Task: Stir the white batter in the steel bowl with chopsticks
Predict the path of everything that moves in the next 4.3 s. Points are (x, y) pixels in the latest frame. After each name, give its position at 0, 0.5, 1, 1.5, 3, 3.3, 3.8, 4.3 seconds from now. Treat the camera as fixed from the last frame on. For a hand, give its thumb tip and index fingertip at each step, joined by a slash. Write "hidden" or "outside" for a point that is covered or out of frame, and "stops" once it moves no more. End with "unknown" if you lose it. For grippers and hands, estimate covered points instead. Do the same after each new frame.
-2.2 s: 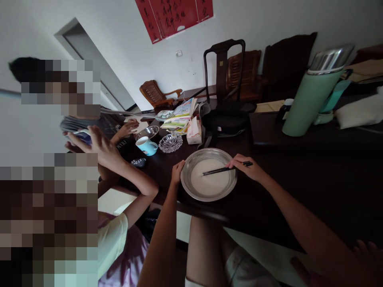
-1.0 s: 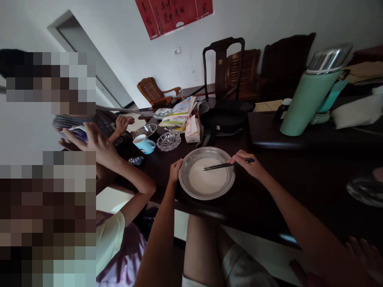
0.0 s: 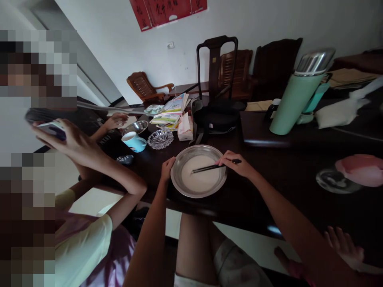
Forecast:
pair of black chopsticks: (217, 166) (227, 161) (230, 165) (217, 168) (221, 163) (218, 166) (228, 162) (222, 167)
right hand: (225, 157)/(223, 165) (230, 152)/(228, 162) (230, 151)/(229, 164) (224, 158)/(223, 166) (226, 155)/(224, 164) (225, 157)/(224, 165) (229, 153)/(228, 163) (227, 155)/(225, 165)

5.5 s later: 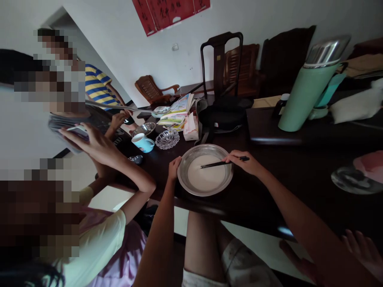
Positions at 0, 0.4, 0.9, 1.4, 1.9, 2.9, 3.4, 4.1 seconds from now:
pair of black chopsticks: (224, 163) (229, 160) (232, 164) (224, 164) (235, 161) (231, 162) (229, 166) (236, 164)
right hand: (229, 157)/(228, 164) (232, 154)/(231, 162) (232, 153)/(231, 163) (229, 156)/(228, 163) (234, 151)/(233, 161) (232, 153)/(231, 163) (232, 154)/(230, 164) (235, 150)/(234, 162)

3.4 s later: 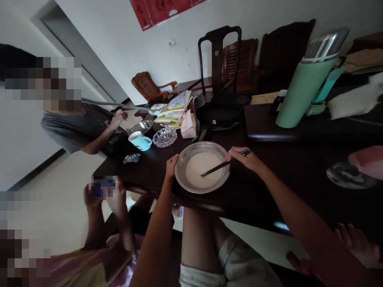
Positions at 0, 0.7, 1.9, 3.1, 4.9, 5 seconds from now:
pair of black chopsticks: (226, 163) (232, 160) (233, 157) (229, 157) (234, 158) (230, 164)
right hand: (228, 151)/(227, 161) (232, 147)/(231, 159) (233, 146)/(232, 158) (231, 149)/(230, 159) (234, 146)/(234, 158) (232, 150)/(232, 162)

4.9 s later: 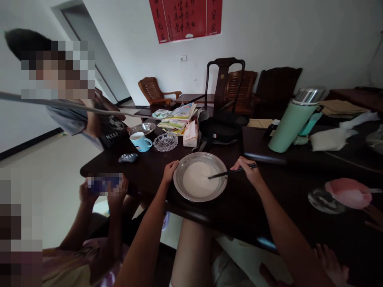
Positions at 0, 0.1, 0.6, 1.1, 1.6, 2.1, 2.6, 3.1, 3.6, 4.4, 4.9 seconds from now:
pair of black chopsticks: (233, 171) (229, 177) (221, 178) (216, 176) (218, 173) (225, 171) (231, 173) (231, 174) (230, 176) (233, 173) (227, 175)
right hand: (235, 161)/(232, 172) (232, 163)/(230, 175) (227, 167)/(225, 176) (222, 170)/(221, 176) (224, 169)/(222, 175) (227, 166)/(225, 173) (233, 163)/(230, 174) (235, 162)/(232, 175) (234, 162)/(231, 174) (235, 160)/(232, 173) (231, 162)/(230, 174)

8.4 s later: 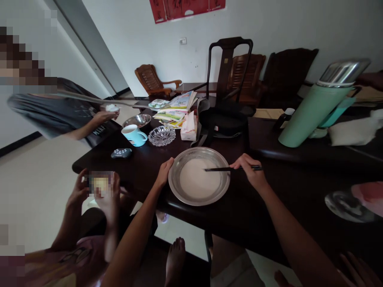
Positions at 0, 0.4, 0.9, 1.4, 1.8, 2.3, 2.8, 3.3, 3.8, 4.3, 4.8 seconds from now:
pair of black chopsticks: (233, 168) (228, 168) (233, 168) (235, 168) (223, 169) (235, 168) (237, 170) (235, 174) (226, 175) (221, 175) (222, 171)
right hand: (237, 159)/(233, 171) (233, 161)/(229, 170) (236, 159)/(233, 170) (238, 158)/(235, 170) (228, 165)/(225, 172) (237, 159)/(234, 170) (241, 156)/(237, 171) (239, 158)/(237, 174) (233, 163)/(230, 174) (229, 165)/(227, 175) (228, 165)/(226, 174)

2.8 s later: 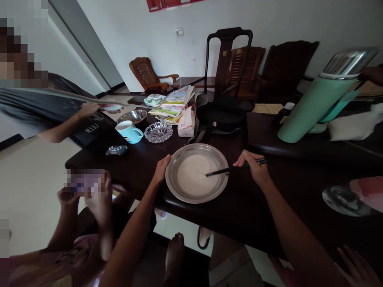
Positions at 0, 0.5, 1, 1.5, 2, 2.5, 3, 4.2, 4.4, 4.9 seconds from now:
pair of black chopsticks: (236, 167) (233, 171) (224, 173) (219, 173) (220, 169) (232, 165) (235, 170) (234, 170) (219, 168) (234, 166)
right hand: (240, 153)/(236, 168) (238, 156)/(235, 171) (231, 160)/(228, 172) (227, 162)/(225, 172) (227, 163)/(225, 171) (234, 156)/(231, 167) (238, 155)/(234, 170) (236, 155)/(232, 170) (227, 161)/(224, 170) (237, 154)/(233, 166)

